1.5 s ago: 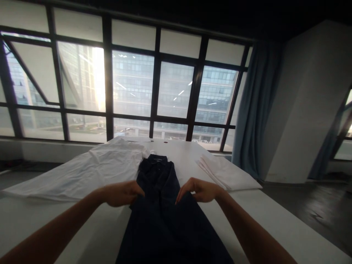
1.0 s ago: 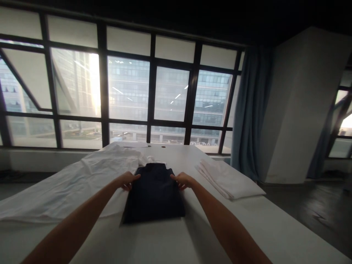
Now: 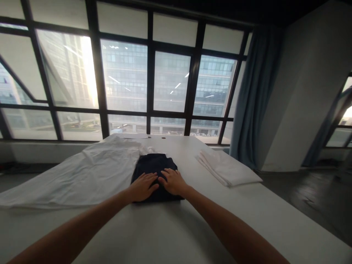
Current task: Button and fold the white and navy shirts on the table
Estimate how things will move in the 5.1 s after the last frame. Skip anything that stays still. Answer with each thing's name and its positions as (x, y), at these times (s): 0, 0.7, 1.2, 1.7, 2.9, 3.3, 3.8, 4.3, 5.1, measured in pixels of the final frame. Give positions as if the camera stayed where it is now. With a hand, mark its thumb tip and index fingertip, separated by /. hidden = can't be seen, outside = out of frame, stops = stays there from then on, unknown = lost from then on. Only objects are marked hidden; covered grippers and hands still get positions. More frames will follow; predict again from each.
navy shirt: (156, 175) (153, 187) (161, 192) (179, 184) hidden (226, 165) stops
left hand: (157, 184)/(158, 177) (149, 194)/(149, 182) (152, 191)/(155, 186) (152, 197)/(155, 194) (159, 190)/(164, 184) (153, 175)/(154, 172) (133, 177)/(134, 174) (118, 152)/(117, 156) (124, 156)/(122, 156)
right hand: (160, 177)/(161, 172) (165, 183)/(173, 175) (181, 185)/(180, 183) (192, 171)/(194, 171) unknown

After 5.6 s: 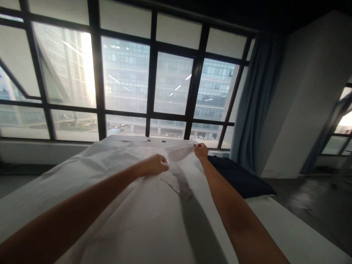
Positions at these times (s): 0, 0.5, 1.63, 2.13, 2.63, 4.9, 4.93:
white button-up shirt: (118, 194) (129, 202) (145, 208) (142, 216) (148, 212) (144, 193) (144, 195)
left hand: (169, 167)/(166, 167) (202, 191)/(198, 192) (160, 196)/(156, 185) unknown

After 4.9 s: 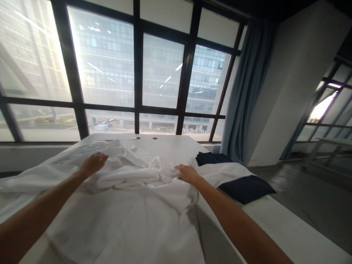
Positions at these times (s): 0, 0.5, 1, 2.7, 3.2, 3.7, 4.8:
white button-up shirt: (134, 205) (142, 219) outside (150, 226) (156, 210) (149, 220) (153, 230)
left hand: (108, 157)/(106, 161) (91, 232)/(92, 229) outside unknown
right hand: (178, 177)/(175, 169) (168, 208)/(167, 201) (216, 238)/(204, 227) (186, 165)/(190, 168) unknown

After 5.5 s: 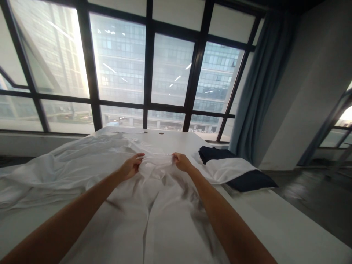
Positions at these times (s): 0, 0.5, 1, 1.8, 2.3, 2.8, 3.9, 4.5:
left hand: (142, 163)/(144, 155) (147, 163)/(147, 154) (144, 168)/(149, 155) (143, 156)/(143, 149) (140, 158)/(142, 159) (146, 165)/(147, 155) (148, 161)/(153, 156) (142, 157)/(144, 160)
right hand: (175, 159)/(170, 158) (165, 155)/(162, 155) (169, 153)/(166, 152) (153, 169)/(156, 168) (153, 171)/(157, 170) (170, 159)/(168, 160) (171, 160)/(167, 153) (168, 166)/(171, 164)

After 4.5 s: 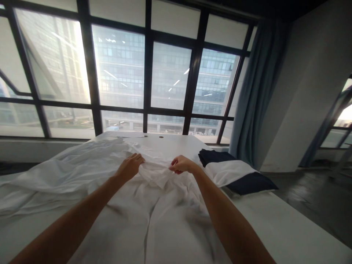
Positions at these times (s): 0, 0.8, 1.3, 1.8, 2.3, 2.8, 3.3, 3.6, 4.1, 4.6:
white button-up shirt: (153, 207) (152, 207) (153, 208) (152, 209) (152, 207) (152, 207) (153, 205) (155, 199) (153, 180) (151, 192)
left hand: (143, 162)/(144, 164) (144, 163)/(144, 167) (140, 158)/(144, 160) (142, 157)/(143, 159) (145, 164)/(144, 159) (138, 158)/(139, 153) (138, 157)/(138, 150) unknown
right hand: (168, 170)/(171, 168) (172, 166)/(169, 158) (167, 163)/(168, 159) (163, 166)/(168, 165) (172, 161)/(171, 164) (170, 164)/(168, 156) (166, 165)/(167, 163) (171, 149)/(173, 151) (172, 142)/(172, 140) (176, 157)/(177, 157)

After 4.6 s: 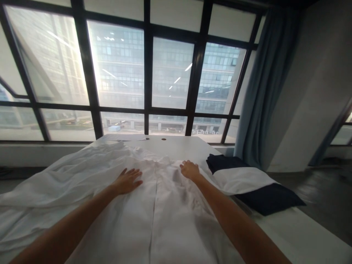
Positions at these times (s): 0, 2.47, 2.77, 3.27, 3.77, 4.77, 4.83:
left hand: (141, 181)/(142, 173) (144, 162)/(140, 165) (144, 162)/(139, 162) (149, 156)/(146, 155) (150, 155)/(146, 160) (150, 157)/(148, 159) (151, 158)/(148, 160)
right hand: (182, 166)/(183, 166) (163, 164)/(164, 161) (168, 162)/(168, 162) (159, 154)/(158, 152) (151, 163)/(149, 161) (148, 169)/(150, 169) (148, 169)/(150, 169)

